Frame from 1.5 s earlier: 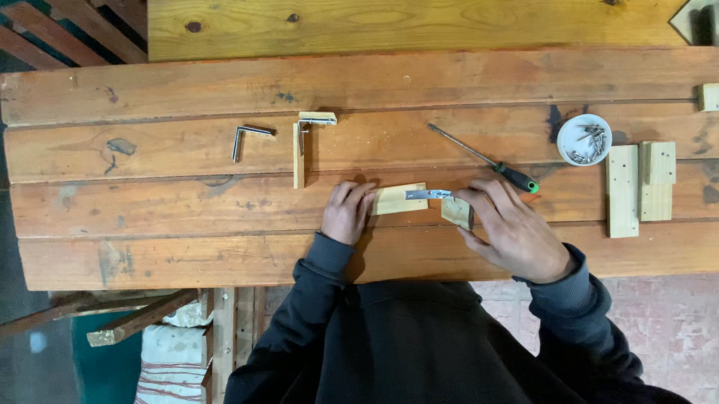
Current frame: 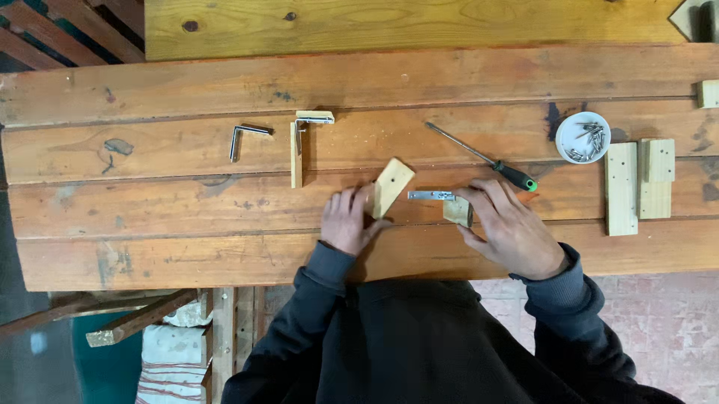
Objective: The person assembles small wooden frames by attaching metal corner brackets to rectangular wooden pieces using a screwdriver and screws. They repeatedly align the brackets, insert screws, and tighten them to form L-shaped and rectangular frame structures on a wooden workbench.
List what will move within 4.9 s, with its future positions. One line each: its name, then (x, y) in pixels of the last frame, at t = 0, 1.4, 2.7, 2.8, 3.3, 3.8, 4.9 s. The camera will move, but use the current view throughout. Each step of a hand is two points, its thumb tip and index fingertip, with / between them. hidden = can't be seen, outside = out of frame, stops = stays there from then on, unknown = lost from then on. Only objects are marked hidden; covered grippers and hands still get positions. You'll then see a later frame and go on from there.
long wooden piece with drilled holes: (389, 187) (397, 207) (401, 208) (401, 209) (402, 209) (402, 209) (400, 204)
small wooden block with metal bracket attached: (452, 206) (460, 207) (434, 208) (434, 208) (435, 210) (436, 212) (477, 207)
left hand: (386, 223)/(374, 188) (384, 196)/(375, 194) (392, 200)/(393, 195) (392, 202)/(394, 197) (393, 201)/(395, 195) (393, 200)/(395, 196) (364, 189)/(373, 182)
right hand: (461, 228)/(456, 192) (467, 227)/(465, 189) (439, 227)/(436, 196) (439, 229)/(434, 197) (442, 232)/(437, 194) (443, 236)/(442, 196) (487, 234)/(488, 197)

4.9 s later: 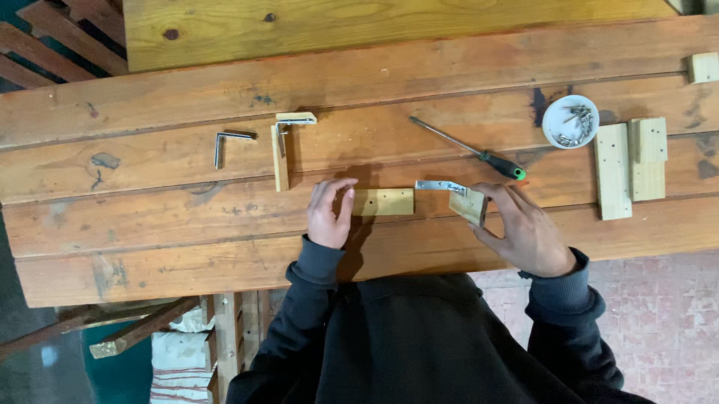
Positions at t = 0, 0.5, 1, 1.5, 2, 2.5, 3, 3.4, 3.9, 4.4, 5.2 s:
small wooden block with metal bracket attached: (463, 200) (510, 214) (567, 206) (570, 201) (573, 203) (574, 201) (571, 203) (522, 207) (437, 211) (423, 208) (423, 208)
small metal screw: hidden hidden hidden hidden hidden hidden hidden (409, 176) (366, 205) (374, 199) hidden
left hand: (349, 188)/(357, 180) (514, 137)/(516, 128) (536, 125)/(535, 120) (531, 122)/(522, 125) (547, 134)/(543, 129) (533, 133)/(538, 119) (536, 126)/(537, 118) (412, 178)/(417, 172) (363, 208)/(363, 194) (374, 204)/(375, 187) (380, 197)/(392, 172)
right hand: (475, 226)/(473, 189) (519, 237)/(517, 201) (569, 230)/(574, 196) (575, 228)/(577, 191) (579, 230)/(583, 192) (577, 228)/(582, 190) (574, 229)/(580, 192) (530, 233)/(526, 193) (446, 233)/(440, 195) (429, 230)/(424, 193) (430, 227)/(424, 191)

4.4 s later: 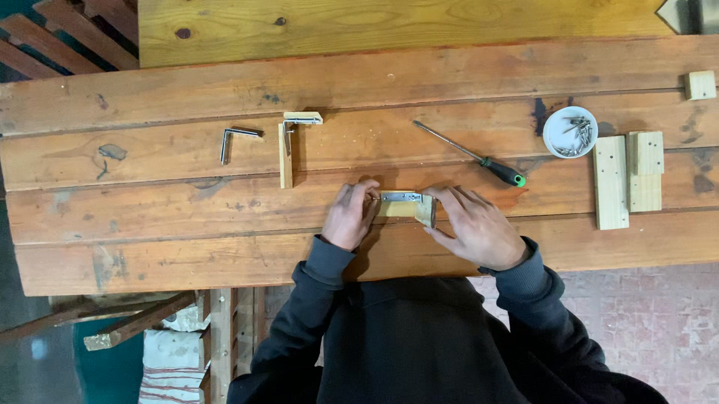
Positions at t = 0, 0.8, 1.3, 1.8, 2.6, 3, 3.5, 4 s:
left hand: (374, 204)/(376, 186) (380, 196)/(393, 171) (380, 198)/(401, 172) (384, 199)/(399, 174) (380, 200)/(383, 180) (382, 198)/(385, 182) (383, 208)/(392, 190) (388, 209)/(392, 184)

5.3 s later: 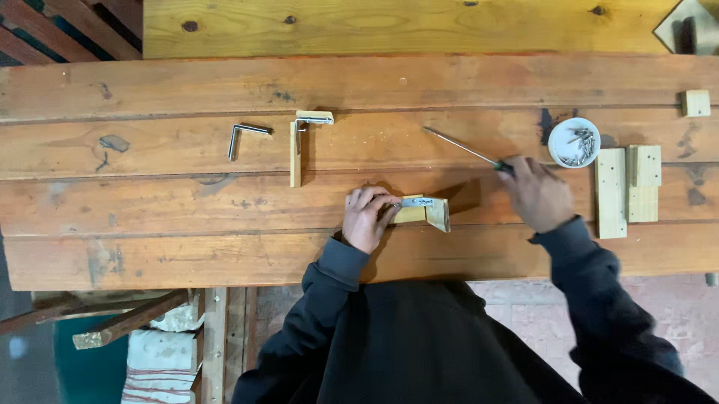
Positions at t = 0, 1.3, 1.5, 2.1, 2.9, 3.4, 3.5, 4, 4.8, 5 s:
small wooden block with metal bracket attached: (435, 211) (434, 213) (433, 212) (408, 201) (407, 203) (405, 202) (409, 202) stops
screwdriver with black and green handle: (494, 163) (427, 205) (427, 204) (384, 209) (390, 213) (382, 213) (384, 215) (395, 209) stops
right hand: (501, 176)/(512, 161) (438, 207)/(469, 206) (436, 207)/(469, 206) (422, 207)/(421, 214) (421, 216)/(389, 209) (410, 224)/(405, 223) (406, 222)/(409, 220) (430, 212)/(413, 198) (436, 229)/(407, 219) (412, 227)/(411, 214)

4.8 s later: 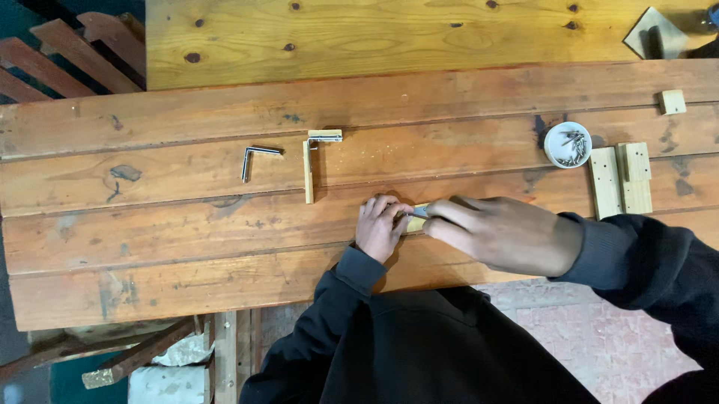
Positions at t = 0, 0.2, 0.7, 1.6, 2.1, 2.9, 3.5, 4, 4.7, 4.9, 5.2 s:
screwdriver with black and green handle: (427, 218) (425, 216) (427, 213) (431, 211) (423, 214) (430, 214) (437, 213) (446, 216) (429, 214) stops
right hand: (461, 232)/(432, 225) (439, 232)/(437, 220) (441, 222)/(444, 212) (459, 216)/(457, 215) (446, 235)/(444, 231) (443, 215)/(434, 219) (444, 215)/(449, 218) (457, 219)/(452, 219) (440, 220)/(439, 223) (451, 214)/(451, 221) (449, 222)/(442, 218)

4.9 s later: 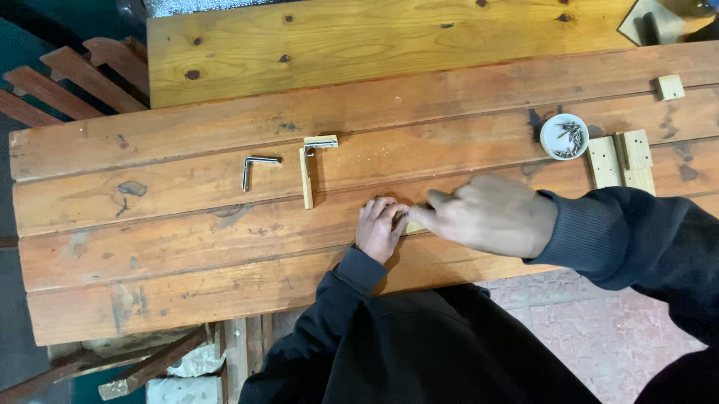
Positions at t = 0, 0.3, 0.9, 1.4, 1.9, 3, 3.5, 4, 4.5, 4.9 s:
screwdriver with black and green handle: (419, 213) (416, 213) (412, 214) (422, 212) (433, 210) (414, 212) (439, 214) (427, 218) (435, 213) (434, 213)
right hand: (442, 210)/(443, 217) (441, 219)/(433, 216) (445, 212)/(441, 218) (437, 217)/(432, 219) (452, 216)/(442, 210) (441, 217)/(429, 213) (444, 228)/(450, 206) (443, 219)/(444, 227) (454, 220)/(453, 222) (453, 216)/(453, 222)

